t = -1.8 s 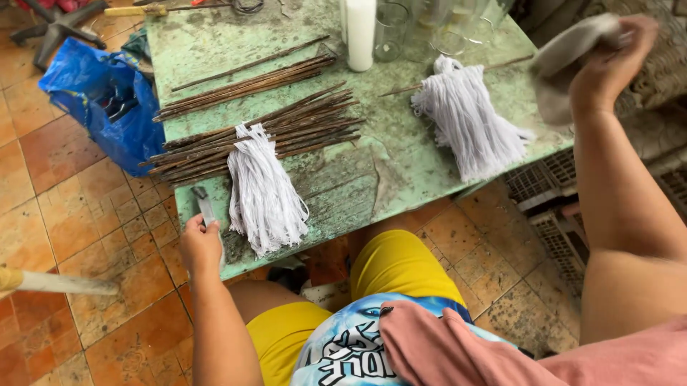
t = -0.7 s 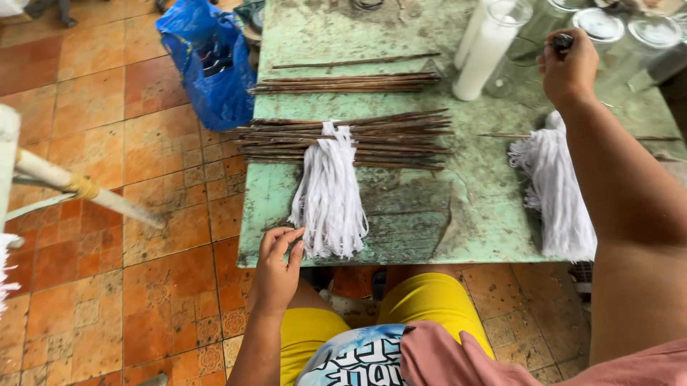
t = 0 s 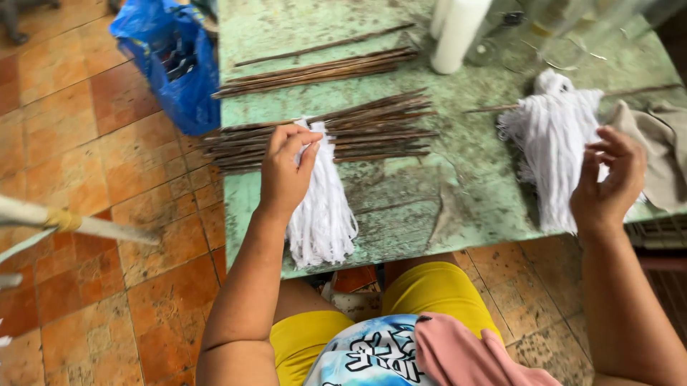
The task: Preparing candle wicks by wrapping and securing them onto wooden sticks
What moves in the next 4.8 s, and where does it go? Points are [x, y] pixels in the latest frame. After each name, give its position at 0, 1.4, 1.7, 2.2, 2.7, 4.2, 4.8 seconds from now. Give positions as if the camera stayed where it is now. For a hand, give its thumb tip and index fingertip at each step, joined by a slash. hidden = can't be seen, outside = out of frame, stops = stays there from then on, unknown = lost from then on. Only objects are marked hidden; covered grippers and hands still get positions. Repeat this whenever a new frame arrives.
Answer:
wooden stick loaded with white wicks: [560, 150] hidden [413, 221] [344, 314] [369, 315] [383, 312] [384, 317]
left hand: [313, 144]/[319, 137] [361, 252]/[357, 223] [229, 295]/[255, 203] [232, 317]/[293, 292] [285, 301]/[325, 288] [341, 307]/[341, 298] [347, 303]/[347, 298]

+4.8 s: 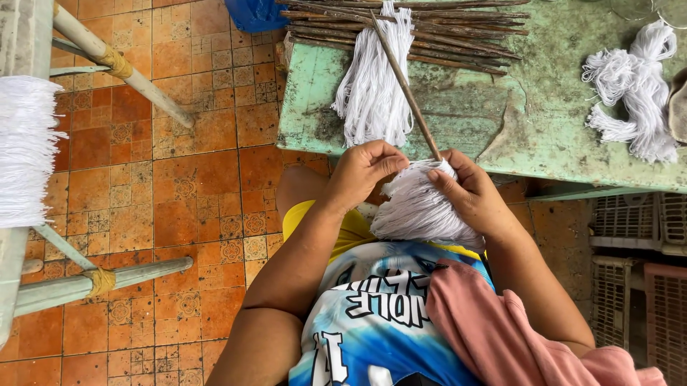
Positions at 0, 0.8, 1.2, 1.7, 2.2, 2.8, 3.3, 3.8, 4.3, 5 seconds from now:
left hand: [409, 160]/[408, 160] [421, 175]/[418, 168] [397, 138]/[400, 145] [400, 154]/[408, 148] [403, 141]/[403, 143] [414, 174]/[416, 169] [400, 134]/[409, 131] [424, 167]/[416, 161] stops
right hand: [427, 173]/[424, 172] [427, 175]/[428, 179] [428, 171]/[428, 180] [432, 166]/[430, 174] [430, 171]/[423, 168] [439, 178]/[439, 166] [434, 174]/[429, 172] [435, 173]/[430, 167] [441, 176]/[440, 162] [435, 173]/[436, 170]

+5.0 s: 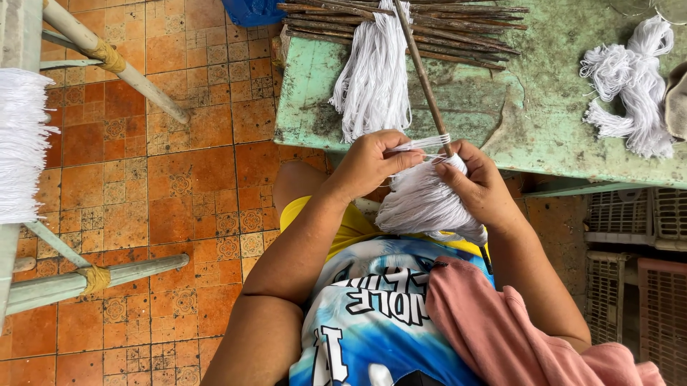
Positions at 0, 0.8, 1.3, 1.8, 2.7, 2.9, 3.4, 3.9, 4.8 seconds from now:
left hand: [421, 157]/[416, 155] [412, 141]/[416, 138] [428, 169]/[423, 161] [409, 157]/[412, 151] [412, 149]/[413, 157] [411, 146]/[418, 155] [402, 131]/[399, 152] [417, 164]/[413, 159] [414, 144]/[416, 141]

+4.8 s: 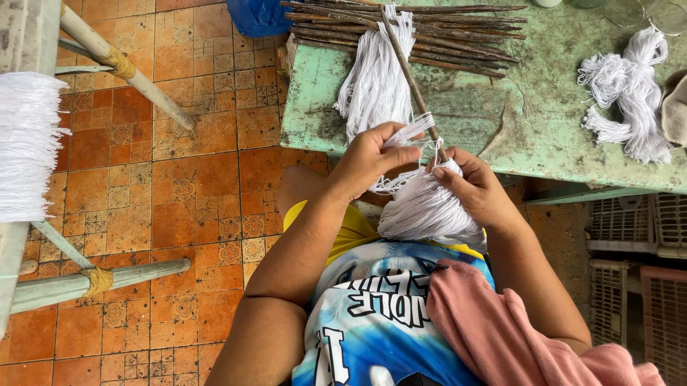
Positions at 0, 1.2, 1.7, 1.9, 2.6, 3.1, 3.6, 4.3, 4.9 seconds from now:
wooden stick loaded with white wicks: [428, 202] [426, 200] [427, 201] [427, 202] [425, 202] [434, 199] [429, 203] [414, 219] [413, 222]
left hand: [419, 144]/[420, 142] [427, 153]/[423, 151] [408, 135]/[408, 137] [400, 134]/[399, 136] [396, 142]/[390, 145] [359, 155]/[368, 148] [316, 181]/[313, 164] [404, 188]/[407, 177] [410, 184]/[412, 175]
right hand: [434, 170]/[433, 170] [423, 171]/[426, 170] [430, 173]/[432, 157] [432, 173]/[432, 155] [432, 174]/[429, 172] [446, 164]/[433, 159] [427, 169]/[418, 172] [418, 180]/[413, 171] [421, 194]/[415, 154]

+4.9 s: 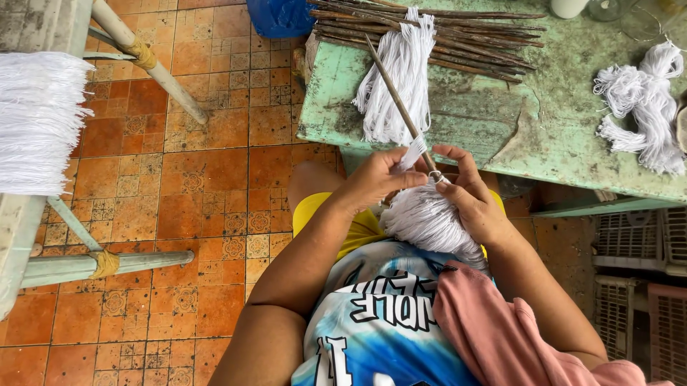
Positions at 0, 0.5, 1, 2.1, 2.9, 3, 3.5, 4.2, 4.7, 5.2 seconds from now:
left hand: [429, 175]/[430, 166] [404, 151]/[410, 143] [415, 156]/[412, 154] [420, 178]/[416, 173] [434, 181]/[427, 172] [437, 184]/[428, 173] [434, 181]/[419, 177] [405, 147]/[407, 149] [429, 182]/[426, 175] [425, 154]/[417, 159]
right hand: [438, 186]/[434, 148] [437, 190]/[433, 148] [438, 191]/[435, 151] [434, 181]/[433, 178] [436, 174]/[437, 174] [433, 174]/[435, 173] [431, 178]/[433, 178] [429, 180]/[430, 179] [433, 175]/[431, 166] [424, 185]/[426, 185]

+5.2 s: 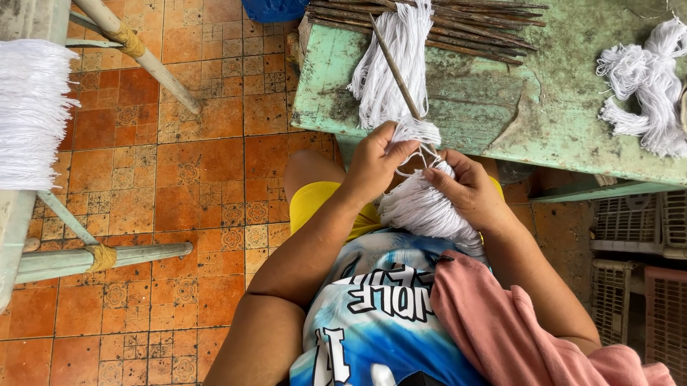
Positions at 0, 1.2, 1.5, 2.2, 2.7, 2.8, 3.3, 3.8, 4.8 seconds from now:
wooden stick loaded with white wicks: [428, 204] [431, 200] [439, 202] [421, 214] [422, 214] [430, 210] [444, 208] stops
left hand: [422, 141]/[414, 146] [376, 136]/[383, 146] [318, 170]/[317, 170] [370, 96]/[393, 81] [397, 126]/[409, 127] [399, 129]/[404, 133] [406, 140]/[411, 143] [404, 133]/[405, 134] [401, 139]/[398, 139]
right hand: [421, 173]/[423, 172] [435, 170]/[431, 146] [449, 161]/[442, 175] [408, 180]/[414, 180] [396, 152]/[395, 152] [407, 144]/[407, 143] [429, 130]/[429, 138] [422, 140]/[424, 140] [421, 141]/[421, 142]

